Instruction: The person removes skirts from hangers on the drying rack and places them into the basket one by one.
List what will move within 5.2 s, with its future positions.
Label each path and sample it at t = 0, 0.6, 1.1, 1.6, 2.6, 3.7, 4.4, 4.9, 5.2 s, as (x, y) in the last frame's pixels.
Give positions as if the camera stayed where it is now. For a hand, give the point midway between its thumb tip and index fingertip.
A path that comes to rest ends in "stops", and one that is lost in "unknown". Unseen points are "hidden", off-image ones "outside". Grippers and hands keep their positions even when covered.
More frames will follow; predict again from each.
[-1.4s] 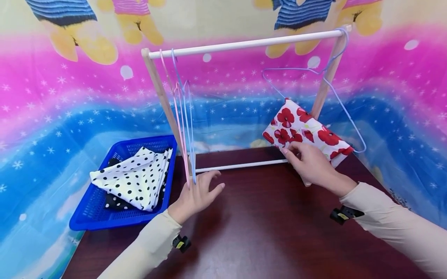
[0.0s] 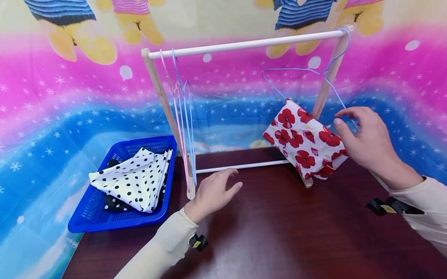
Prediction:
red floral skirt: (305, 140) (305, 140) (305, 140) (305, 140) (301, 141) (295, 141) stops
light blue wire hanger: (318, 95) (318, 95) (318, 95) (318, 94) (314, 94) (305, 94) (301, 95) stops
left hand: (242, 179) (253, 178) (260, 181) (263, 175) (264, 172) (260, 174) stops
right hand: (340, 119) (351, 114) (350, 109) (343, 113) (343, 121) (334, 119) (332, 118) stops

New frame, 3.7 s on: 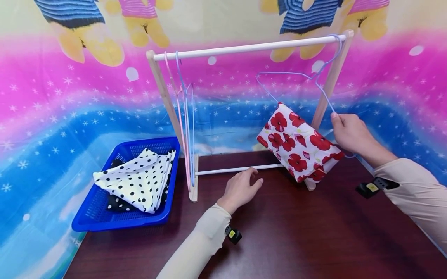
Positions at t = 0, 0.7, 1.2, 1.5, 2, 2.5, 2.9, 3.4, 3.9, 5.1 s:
red floral skirt: (299, 143) (297, 144) (298, 144) (297, 144) (292, 147) (287, 147) (283, 148) (278, 148) (274, 150) (262, 153)
light blue wire hanger: (309, 98) (305, 99) (305, 99) (304, 99) (298, 100) (293, 101) (289, 101) (284, 102) (279, 103) (266, 105)
left hand: (263, 176) (263, 177) (263, 178) (262, 178) (264, 177) (265, 177) (264, 178) (259, 178) (256, 174) (258, 167)
right hand: (338, 122) (336, 122) (335, 121) (333, 121) (326, 124) (317, 124) (316, 127) (312, 127) (307, 128) (295, 130)

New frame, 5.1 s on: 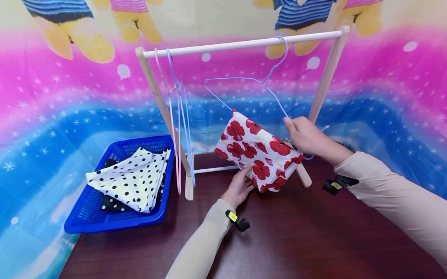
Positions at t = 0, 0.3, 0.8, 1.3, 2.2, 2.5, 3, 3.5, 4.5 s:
left hand: (254, 165) (252, 167) (245, 164) (246, 163) (239, 151) (239, 151) (242, 156) (239, 169) (254, 176)

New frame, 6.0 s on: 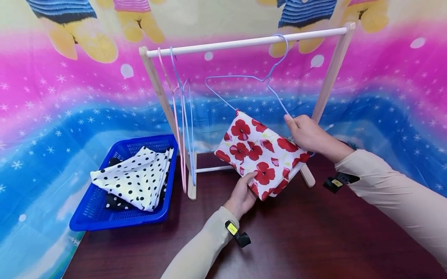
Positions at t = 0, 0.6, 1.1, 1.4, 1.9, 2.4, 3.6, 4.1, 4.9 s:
red floral skirt: (261, 155) (261, 156) (260, 158) (260, 158) (257, 159) (255, 161) (251, 164) (250, 166) (249, 168)
light blue wire hanger: (262, 102) (264, 101) (260, 102) (259, 103) (255, 104) stops
left hand: (261, 170) (253, 165) (251, 164) (251, 163) (251, 168) (251, 170) (247, 176) (245, 180) (241, 182)

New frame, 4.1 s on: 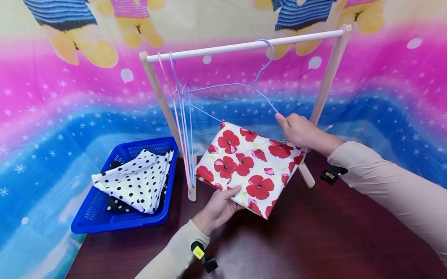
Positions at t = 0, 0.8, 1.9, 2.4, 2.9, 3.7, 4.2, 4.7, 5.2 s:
red floral skirt: (249, 167) (248, 169) (248, 171) (247, 172) (244, 173) (242, 173) (242, 173) (239, 174) (236, 174)
left hand: (244, 181) (240, 184) (237, 186) (234, 189) (230, 190) (226, 191) (224, 193) (216, 192) (210, 191)
right hand: (284, 127) (286, 125) (291, 123) stops

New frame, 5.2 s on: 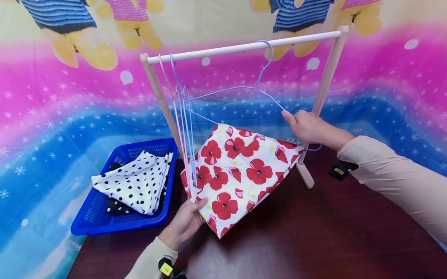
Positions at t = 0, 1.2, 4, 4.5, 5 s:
red floral skirt: (236, 174) (236, 176) hidden hidden (128, 177)
light blue wire hanger: (254, 109) (253, 108) (244, 108) (241, 108) (239, 109)
left hand: (210, 192) (202, 199) unknown
right hand: (291, 123) (290, 123) (278, 123) (275, 125) (272, 125)

